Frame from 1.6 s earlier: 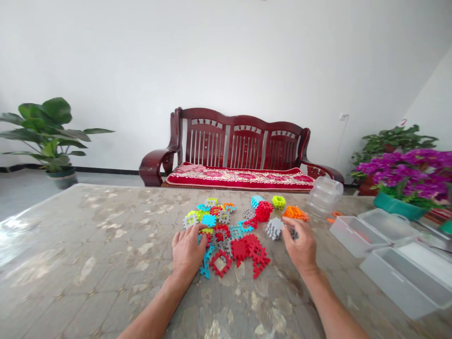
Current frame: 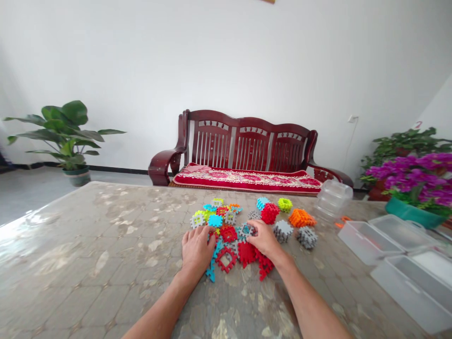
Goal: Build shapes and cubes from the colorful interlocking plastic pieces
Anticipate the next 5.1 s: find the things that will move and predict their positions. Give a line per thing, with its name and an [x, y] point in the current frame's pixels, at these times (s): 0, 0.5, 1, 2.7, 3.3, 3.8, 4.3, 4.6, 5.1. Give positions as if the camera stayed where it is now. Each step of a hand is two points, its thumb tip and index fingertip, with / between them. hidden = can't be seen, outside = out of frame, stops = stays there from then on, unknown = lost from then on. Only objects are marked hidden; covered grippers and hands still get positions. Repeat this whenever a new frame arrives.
grey square frame piece: [244, 232] [268, 215] [309, 230] [306, 234] stops
grey square frame piece: hidden hidden hidden hidden hidden [226, 226] [235, 228] [234, 230] [258, 217]
right hand: [250, 238]/[244, 223] [265, 219]/[267, 207] [308, 232]/[317, 223] [250, 220]/[246, 217] [244, 220]/[241, 213] [226, 232]/[222, 224] [238, 229]/[235, 220] [234, 242]/[232, 222] [258, 224]/[260, 207]

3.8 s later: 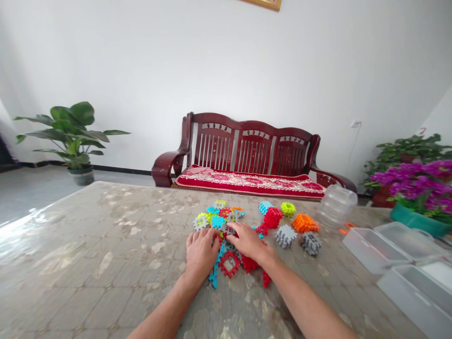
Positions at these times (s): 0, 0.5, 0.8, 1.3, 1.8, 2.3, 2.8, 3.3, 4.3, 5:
grey square frame piece: [230, 230] [238, 232] [237, 234] [262, 221] [312, 235] [312, 237] [312, 237] [311, 237] [311, 237] hidden
grey square frame piece: [232, 218] [232, 218] [232, 218] [232, 218] [232, 218] [232, 218] [232, 218] [233, 219] [265, 221] [316, 232]
right hand: [229, 236]/[226, 228] [241, 233]/[238, 223] [237, 246]/[235, 226] [262, 228]/[264, 211] [312, 236]/[319, 226] [310, 237]/[315, 227] [294, 231]/[291, 223] [238, 229]/[239, 216] [265, 228]/[264, 211] [321, 241]/[317, 221]

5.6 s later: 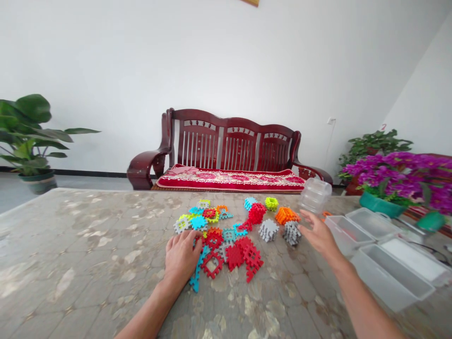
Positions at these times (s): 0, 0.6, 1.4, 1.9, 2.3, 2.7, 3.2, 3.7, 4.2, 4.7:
red solid square piece: [234, 255] [233, 252] [230, 244] [230, 242] [230, 242] [230, 242] [228, 239] [233, 236] [238, 234] hidden
blue solid square piece: [198, 222] [198, 222] [198, 222] [198, 222] [198, 222] [197, 214] stops
pale blue solid square piece: hidden hidden hidden [184, 240] [184, 238] [185, 234] [186, 229] stops
left hand: [198, 239]/[201, 238] [198, 239]/[201, 238] [216, 250]/[216, 239] [225, 258]/[221, 236] [222, 245]/[220, 229] [215, 228]/[214, 219] [170, 232]/[165, 226] [176, 234]/[171, 226] stops
right hand: [298, 226]/[296, 211] [233, 265]/[231, 241] [240, 233]/[236, 226] [246, 228]/[238, 225] [246, 227]/[238, 225] [242, 230]/[237, 226] [227, 246]/[225, 230] [232, 242]/[231, 225] [240, 238]/[237, 222] [224, 244]/[221, 233]

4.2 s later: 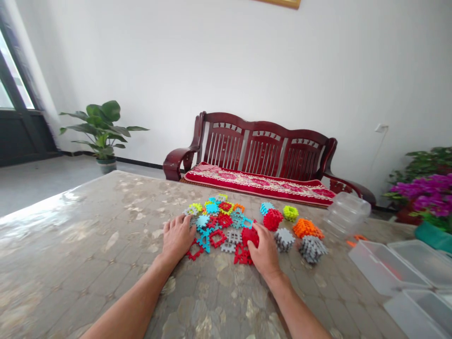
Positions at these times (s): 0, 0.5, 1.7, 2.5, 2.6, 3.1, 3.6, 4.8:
grey square frame piece: [234, 236] [233, 236] [299, 226] [312, 243] [312, 243] [312, 243] [312, 243] hidden
grey square grid piece: [229, 246] [229, 246] [229, 246] [229, 246] [229, 246] [229, 246] [230, 247] [289, 230]
right hand: [251, 240]/[251, 225] [235, 243]/[233, 231] [300, 232]/[304, 219] [318, 240]/[319, 228] [318, 237]/[319, 226] [241, 246]/[238, 231] [231, 252]/[229, 231] [289, 238]/[287, 222]

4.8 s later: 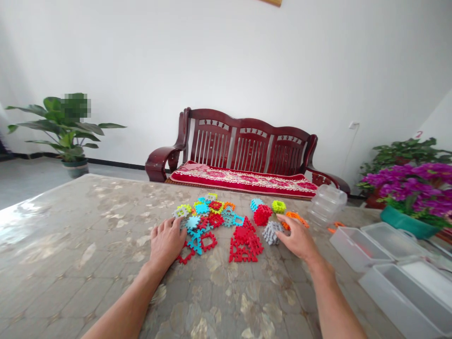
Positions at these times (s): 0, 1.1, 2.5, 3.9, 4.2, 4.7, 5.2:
pale blue solid square piece: [193, 221] [193, 221] [194, 235] [192, 245] stops
left hand: [183, 228]/[182, 218] [183, 228]/[182, 218] [185, 225]/[188, 226] stops
right hand: [278, 231]/[276, 216] [245, 238]/[239, 228] [234, 242]/[229, 238] [235, 242]/[229, 238] [233, 242]/[229, 235] [210, 218]/[207, 211] [196, 213]/[200, 206]

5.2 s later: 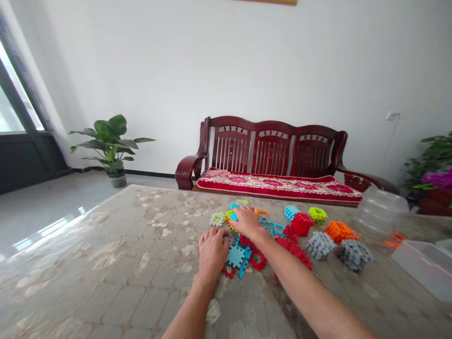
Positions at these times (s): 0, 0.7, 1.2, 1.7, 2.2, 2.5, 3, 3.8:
blue solid square piece: [234, 217] [247, 211] [290, 207] stops
small blue toothed piece: [234, 206] [234, 206] [234, 206] [234, 206] [234, 206] [234, 206] [233, 208] [254, 209]
right hand: [232, 220]/[233, 214] [247, 214]/[244, 204] [290, 206]/[291, 198] [291, 202]/[290, 197] [267, 221]/[262, 215] [263, 216]/[257, 213] [235, 212]/[235, 213] [260, 207]/[253, 202]

